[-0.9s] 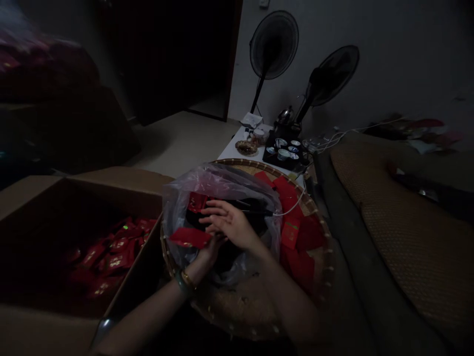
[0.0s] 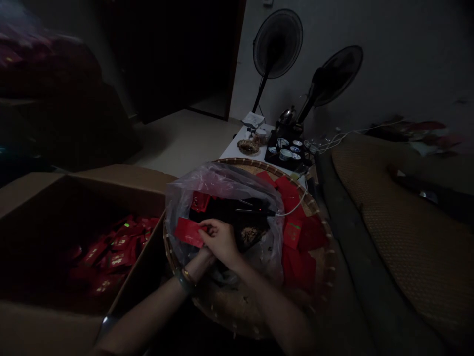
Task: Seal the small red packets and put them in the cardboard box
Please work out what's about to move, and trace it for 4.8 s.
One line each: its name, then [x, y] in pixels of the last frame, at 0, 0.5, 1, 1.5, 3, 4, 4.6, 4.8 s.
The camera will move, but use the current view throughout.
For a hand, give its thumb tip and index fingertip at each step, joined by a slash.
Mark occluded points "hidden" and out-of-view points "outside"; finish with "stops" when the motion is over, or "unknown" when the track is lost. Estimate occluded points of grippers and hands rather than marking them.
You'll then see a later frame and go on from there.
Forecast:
small flat red packet: [200, 202] [199, 199] [223, 211] [250, 226] [248, 230] [230, 234] [223, 227] [219, 222]
left hand: [216, 224]/[221, 223] [217, 207]/[219, 199] [214, 190]/[213, 189] [239, 236]/[233, 232] [231, 227]/[232, 221] [223, 240]/[228, 227] [222, 232]/[221, 219] [219, 226]/[215, 214]
right hand: [199, 230]/[195, 224] [231, 217]/[226, 212] [245, 225]/[240, 222] [250, 226]/[250, 211] [245, 237]/[241, 229] [260, 220]/[241, 227] [233, 247]/[228, 225] [226, 246]/[222, 226]

